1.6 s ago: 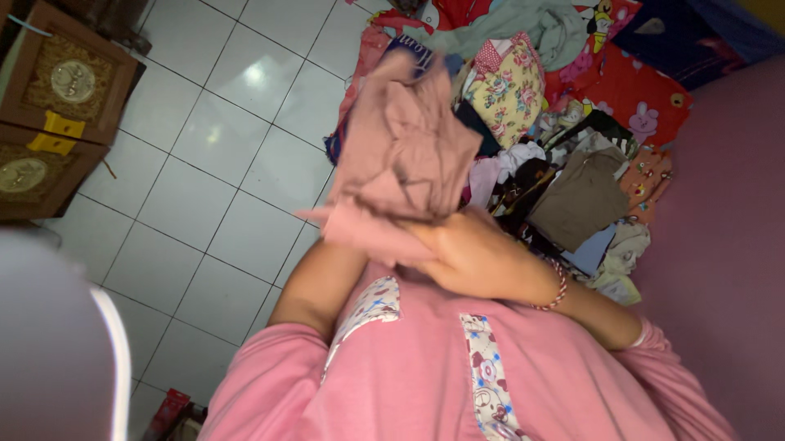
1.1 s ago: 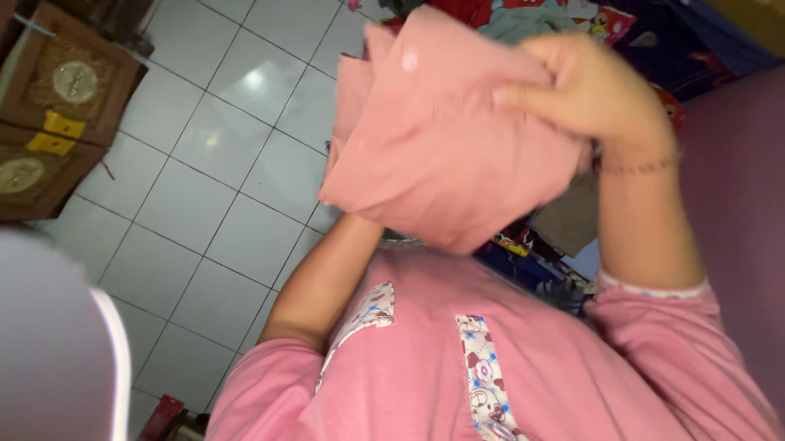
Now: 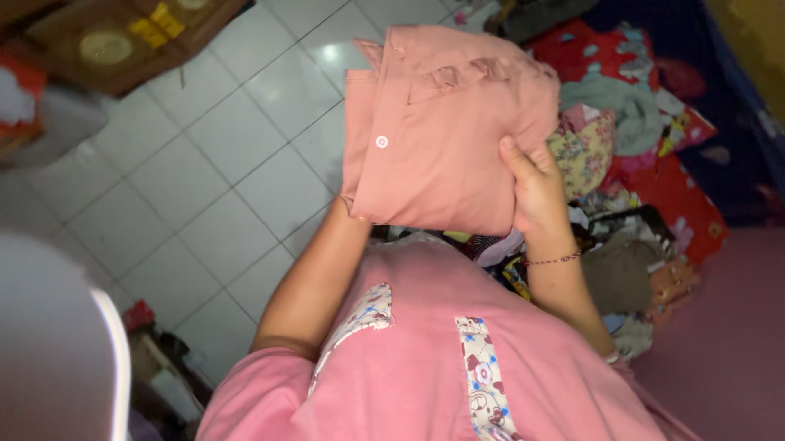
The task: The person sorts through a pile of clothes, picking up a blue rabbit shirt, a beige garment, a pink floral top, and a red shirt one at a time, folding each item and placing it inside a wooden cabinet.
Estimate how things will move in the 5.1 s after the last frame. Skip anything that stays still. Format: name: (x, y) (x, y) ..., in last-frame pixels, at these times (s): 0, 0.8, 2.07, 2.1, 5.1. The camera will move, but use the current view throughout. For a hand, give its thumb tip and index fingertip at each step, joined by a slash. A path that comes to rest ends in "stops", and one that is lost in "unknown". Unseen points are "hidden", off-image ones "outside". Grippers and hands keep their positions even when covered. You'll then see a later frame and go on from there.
salmon-beige buttoned garment: (444, 132) (263, 111) outside outside hidden
left hand: (388, 101)/(425, 92) (225, 140)/(224, 114) outside outside outside
right hand: (504, 140)/(496, 121) (291, 87)/(284, 67) outside outside unknown

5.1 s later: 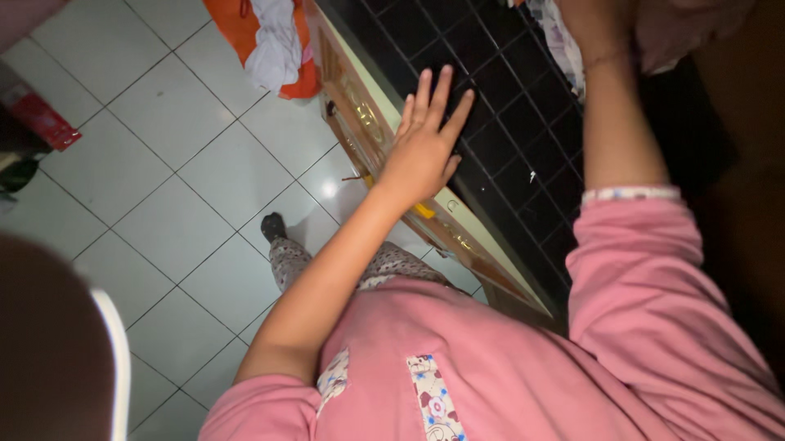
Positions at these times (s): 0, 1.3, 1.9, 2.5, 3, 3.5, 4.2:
left hand: (456, 160)/(470, 93) (184, 318)/(68, 292) (246, 319)/(214, 254) (160, 428)/(41, 435) outside outside outside

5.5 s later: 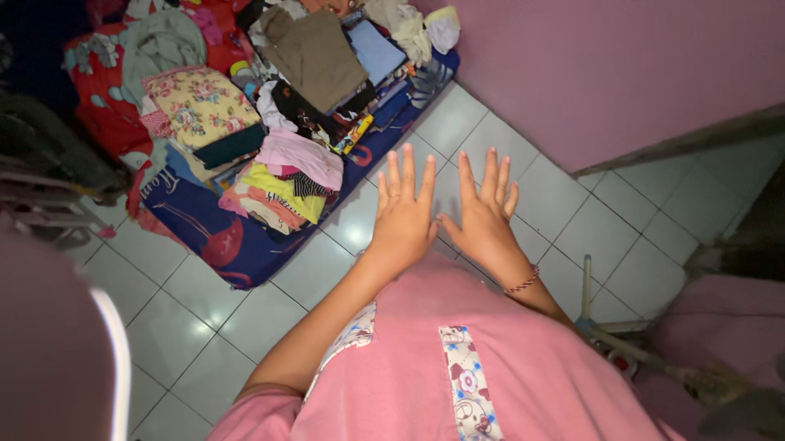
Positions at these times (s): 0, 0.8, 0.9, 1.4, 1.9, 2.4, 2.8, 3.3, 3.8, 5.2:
pink floral top bundled with striped clothes: (300, 160) (300, 160) (300, 160) (300, 160) (300, 160) (300, 160) (300, 160) (300, 160) (290, 153) (299, 136)
left hand: (436, 226)/(429, 159) (451, 154)/(412, 93) (458, 142)/(418, 82) (449, 147)/(391, 110) (411, 177)/(347, 155) (375, 193)/(305, 175) (343, 215)/(275, 201) (332, 207)/(288, 197) (326, 198)/(295, 195) (318, 154)/(320, 151)
right hand: (440, 221)/(464, 156) (458, 152)/(450, 81) (463, 140)/(452, 70) (447, 138)/(415, 78) (408, 171)/(362, 121) (380, 186)/(333, 137) (356, 190)/(311, 143) (325, 191)/(307, 157) (302, 178)/(290, 144) (301, 134)/(297, 129)

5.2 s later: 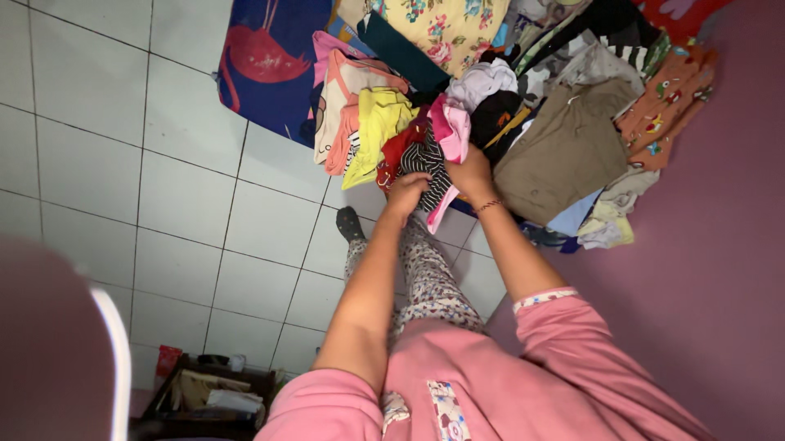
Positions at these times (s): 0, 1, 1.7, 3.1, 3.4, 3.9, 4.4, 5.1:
pink floral top bundled with striped clothes: (443, 145) (384, 206) (172, 369) outside outside outside outside outside
left hand: (426, 183)/(430, 177) (327, 234)/(358, 213) outside/(86, 400) outside outside outside outside outside
right hand: (445, 160)/(451, 147) (432, 207)/(450, 164) (152, 416)/(149, 365) outside outside outside outside outside

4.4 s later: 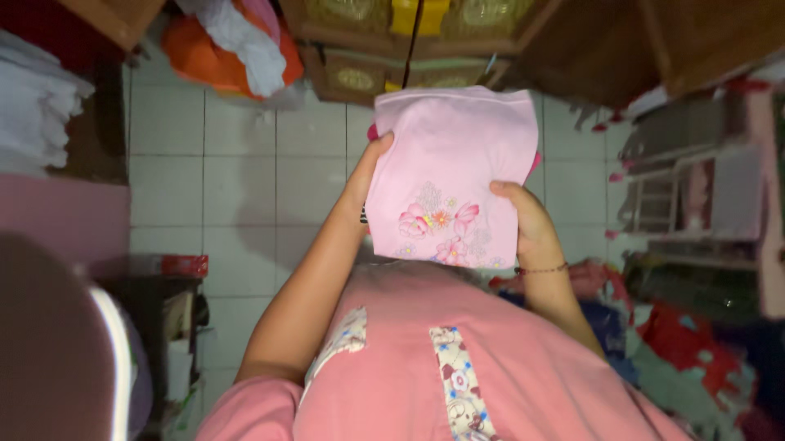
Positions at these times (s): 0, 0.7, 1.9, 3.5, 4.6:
pink floral top bundled with striped clothes: (449, 178) outside outside outside hidden
left hand: (385, 143)/(416, 141) outside unknown
right hand: (497, 185)/(477, 174) (488, 12)/outside outside outside (482, 67)/(539, 18)

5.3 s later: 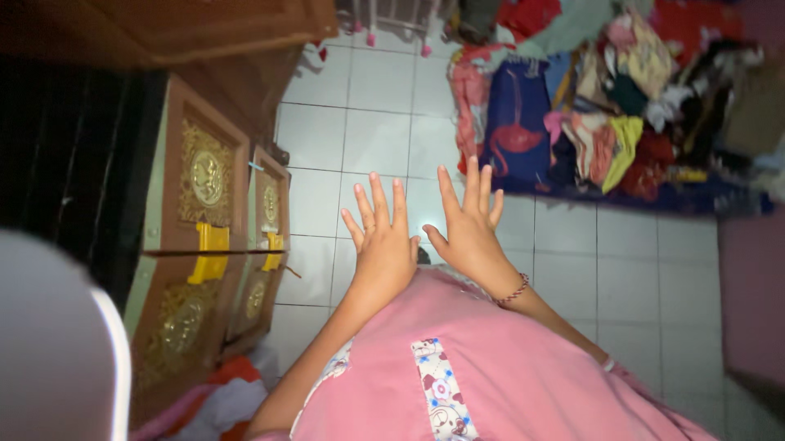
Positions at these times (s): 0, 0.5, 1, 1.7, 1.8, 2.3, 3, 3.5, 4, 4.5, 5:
red and purple shirt: (648, 165) (648, 165) (648, 165) (648, 165) (648, 165) (648, 165) (648, 165) (645, 158) (750, 167) (752, 115) outside
left hand: (417, 239)/(395, 182) (417, 316)/(414, 252) (521, 355)/(543, 294) (663, 374)/(700, 317) (671, 357)/(705, 299) (727, 244)/(772, 190) (773, 175)/(773, 128) (739, 166)/(720, 132) (773, 151)/(761, 104) (749, 95)/(752, 90) outside
right hand: (425, 231)/(442, 170) (424, 309)/(457, 259) (527, 348)/(582, 315) (670, 369)/(732, 343) (677, 351)/(739, 324) (727, 242)/outside (682, 181)/(686, 169) (658, 165)/(658, 164) outside outside outside

